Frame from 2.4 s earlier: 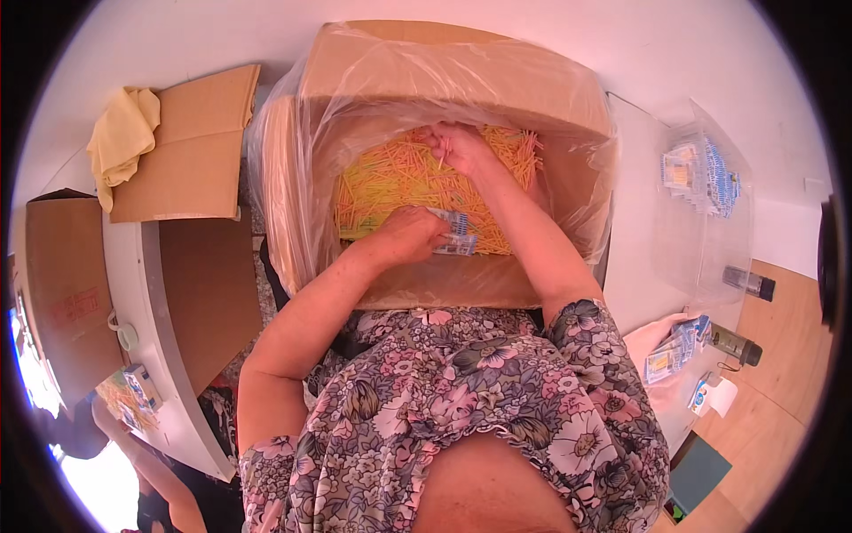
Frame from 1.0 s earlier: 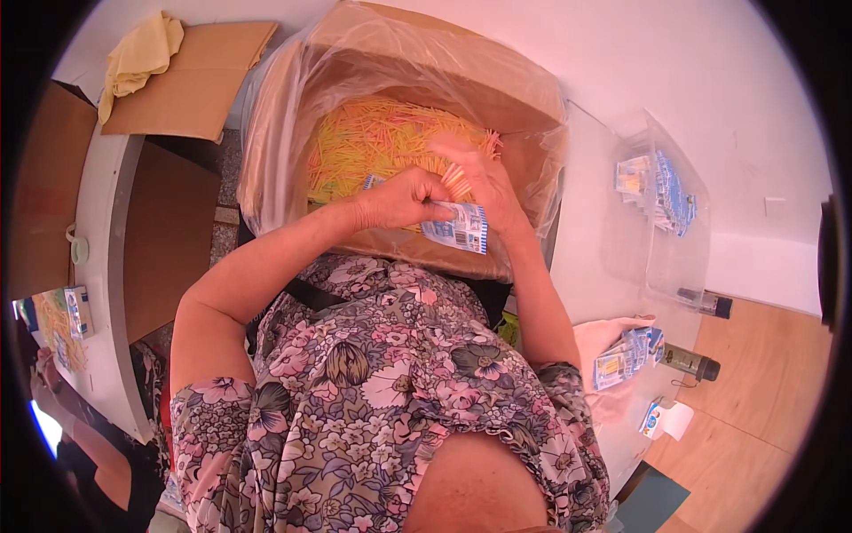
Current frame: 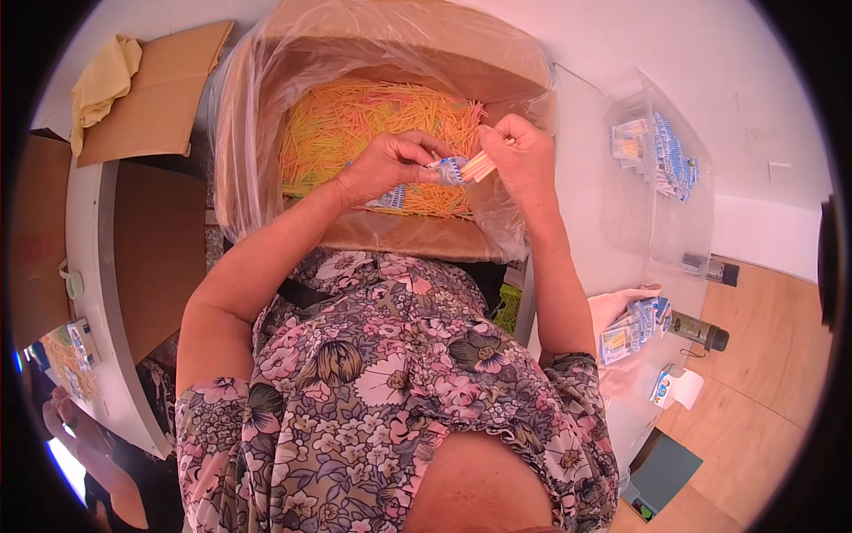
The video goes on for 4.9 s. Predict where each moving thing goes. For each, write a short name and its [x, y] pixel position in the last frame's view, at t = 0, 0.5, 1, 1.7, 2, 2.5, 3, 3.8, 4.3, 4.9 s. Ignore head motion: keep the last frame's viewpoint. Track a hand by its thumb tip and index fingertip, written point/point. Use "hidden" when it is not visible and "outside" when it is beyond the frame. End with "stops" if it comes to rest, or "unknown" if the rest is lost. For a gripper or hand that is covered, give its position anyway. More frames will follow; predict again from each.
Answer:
blue and white packet: [446, 171] [450, 166] [447, 196] [638, 319] [631, 326] [619, 337] stops
blue and white packet: hidden hidden hidden [376, 190] [376, 190] [374, 190] [390, 177] [372, 125] [383, 114] [377, 113]
bunch of thin yellow and orange sticks: [483, 163] [462, 144] hidden hidden hidden hidden hidden hidden hidden hidden
left hand: [434, 179]/[442, 172] [435, 173]/[444, 173] [441, 197]/[444, 201] [380, 190]/[381, 170] [375, 183]/[376, 169] [368, 185]/[372, 165] [379, 177]/[380, 170] [365, 131]/[371, 126] [369, 121]/[375, 114] [365, 119]/[371, 112]
right hand: [483, 128]/[493, 145] [457, 153]/[469, 135] [481, 210]/[482, 189] [652, 303]/[661, 291] [628, 269]/[629, 259] [547, 240]/[547, 228] [450, 195]/[464, 170] [401, 115]/[401, 125] [402, 155]/[415, 154] [409, 141]/[420, 140]

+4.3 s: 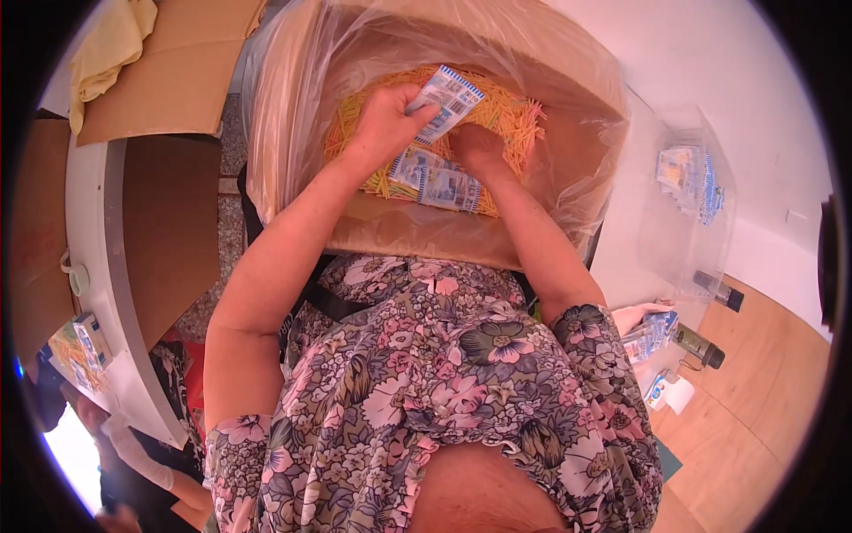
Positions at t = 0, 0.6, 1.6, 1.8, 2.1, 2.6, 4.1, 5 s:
blue and white packet: [443, 103] [437, 100] [445, 127] [445, 146] [444, 146] [487, 169] [497, 156] [503, 154]
bunch of thin yellow and orange sticks: hidden hidden [481, 103] [481, 105] [505, 107] [502, 125] [539, 165] [533, 149]
left hand: [433, 111]/[438, 103] [429, 109]/[434, 101] [438, 134]/[443, 132] [437, 150]/[442, 147] [439, 154]/[445, 150] [477, 175]/[481, 169] [481, 166]/[485, 159] [482, 155]/[486, 155]
right hand: [449, 143]/[461, 142] [461, 131]/[470, 129] [485, 74]/[471, 80] [486, 74]/[468, 80] [508, 82]/[500, 96] [470, 124]/[460, 96] [540, 126]/[546, 145] [540, 134]/[543, 125]

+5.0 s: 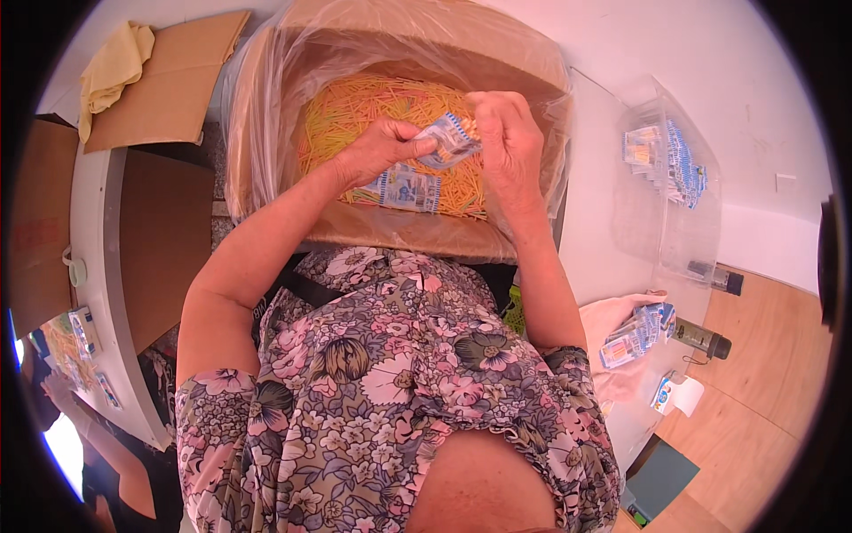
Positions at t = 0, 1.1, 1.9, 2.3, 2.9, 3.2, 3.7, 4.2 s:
blue and white packet: [446, 141] [636, 333] [624, 346] stops
blue and white packet: hidden [411, 191] [424, 197] [417, 183] [418, 187] [420, 187] [420, 186] [421, 173]
bunch of thin yellow and orange sticks: hidden hidden hidden hidden [417, 96] [429, 109] [431, 107] [423, 116]
left hand: [433, 149]/[438, 151] [393, 191]/[397, 168] [412, 199]/[415, 199] [401, 185]/[400, 182] [402, 188]/[396, 184] [401, 189]/[396, 184] [401, 187]/[395, 183] [402, 175]/[398, 170]
right hand: [469, 111]/[477, 107] [642, 322]/[658, 317] [440, 196]/[442, 188] [429, 114]/[425, 104] [426, 100]/[427, 90] [417, 98]/[413, 105] [410, 86]/[419, 101] [404, 97]/[416, 120]

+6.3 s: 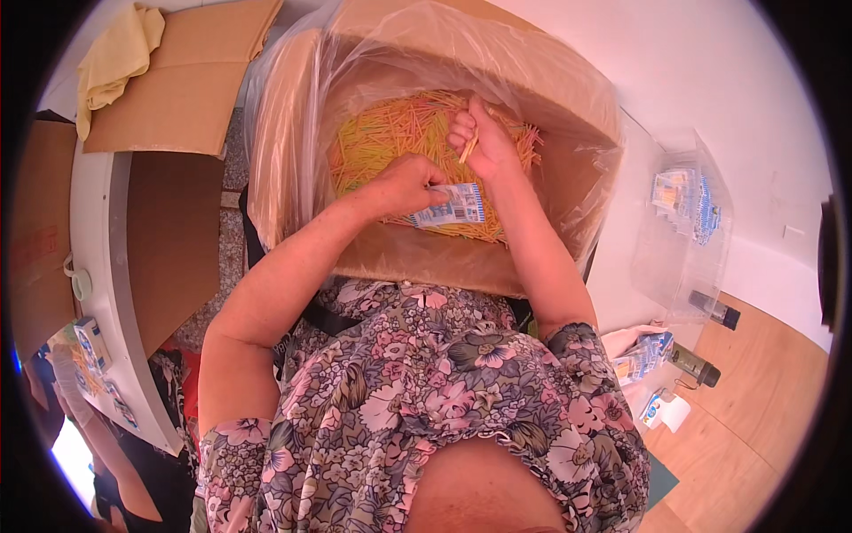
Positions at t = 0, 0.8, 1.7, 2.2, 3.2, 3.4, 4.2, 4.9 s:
blue and white packet: [450, 205] [484, 226] [486, 230] [492, 219] [495, 217] [492, 209] [622, 352] [611, 367]
bunch of thin yellow and orange sticks: [470, 145] [504, 165] [484, 187] [521, 186] [533, 210] [524, 204] hidden hidden
left hand: [440, 200]/[437, 196] [483, 221]/[484, 216] [475, 221]/[476, 216] [481, 214]/[486, 207] [479, 217]/[487, 209] [478, 215]/[485, 207] [539, 298]/[552, 284] [598, 363]/[639, 330]
right hand: [475, 97]/[463, 107] [490, 161]/[479, 140] [519, 187]/[518, 184] [512, 179]/[517, 182] [531, 174]/[535, 191] [523, 177]/[530, 188] [630, 351]/[640, 340] [642, 357]/[651, 352]

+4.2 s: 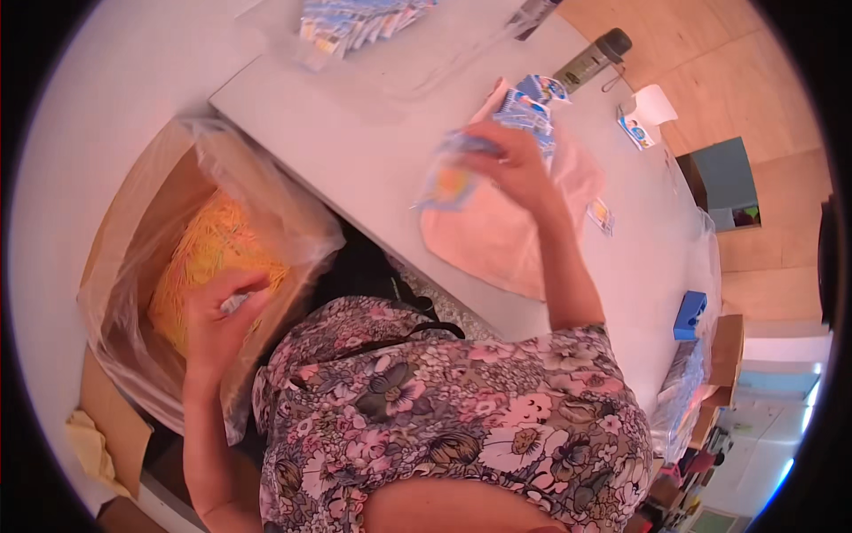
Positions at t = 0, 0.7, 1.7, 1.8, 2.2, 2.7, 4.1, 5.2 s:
blue and white packet: [453, 177] [518, 177] hidden hidden hidden hidden hidden hidden
stack of filled blue packets: [519, 133] [521, 158] [536, 170] [539, 173] [512, 169] [423, 26] [310, 45] [310, 45]
left hand: [270, 297]/[267, 275] [502, 193]/[484, 124] [518, 204]/[522, 156] [515, 203]/[523, 153] [493, 199]/[495, 152] [260, 239]/[245, 211] [245, 316]/[239, 301] [234, 317]/[232, 308]
right hand: [458, 165]/[450, 144] [532, 129]/[532, 114] [532, 197]/[545, 156] [532, 196]/[547, 150] [506, 194]/[523, 138] [424, 22]/[433, 10] [264, 243]/[254, 238] [273, 270]/[265, 262]

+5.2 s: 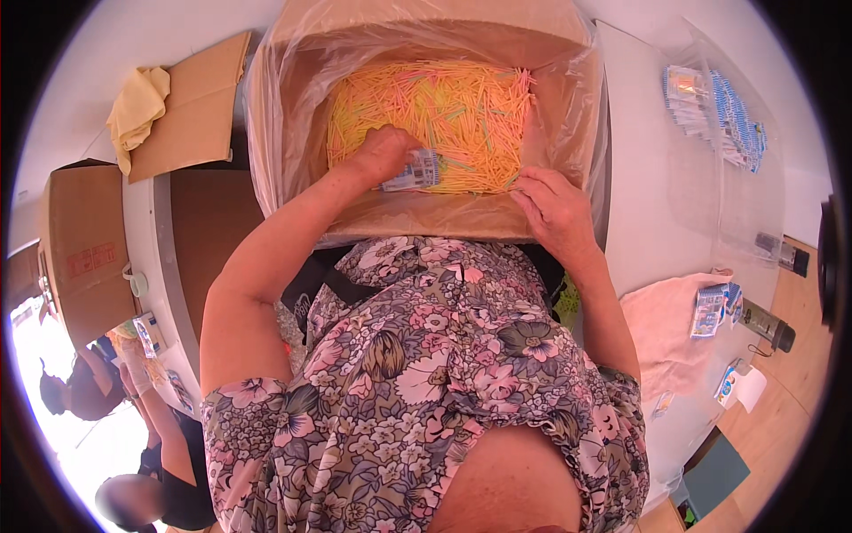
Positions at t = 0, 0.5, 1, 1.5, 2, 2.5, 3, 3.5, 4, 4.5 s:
blue and white packet: [413, 169] [446, 187] [358, 73] [378, 72] [369, 75] [367, 76] [364, 73] [366, 71] [364, 69] [430, 117]
bunch of thin yellow and orange sticks: hidden hidden hidden hidden [455, 100] [447, 88] [452, 120] [459, 103] [454, 85] [442, 97]
left hand: [409, 160]/[415, 151] [438, 178]/[438, 173] [353, 73]/[363, 73] [369, 75]/[380, 72] [362, 77]/[372, 72] [360, 78]/[370, 74] [357, 74]/[367, 71] [359, 72]/[368, 67] [357, 71]/[368, 66] [410, 118]/[412, 117]
right hand: [520, 195]/[525, 185] [476, 188]/[484, 168] [428, 127]/[448, 128] [449, 123]/[453, 123] [438, 90]/[437, 101] [428, 68]/[428, 75] [450, 130]/[456, 117] [445, 111]/[448, 112] [443, 67]/[438, 74] [438, 112]/[435, 115]

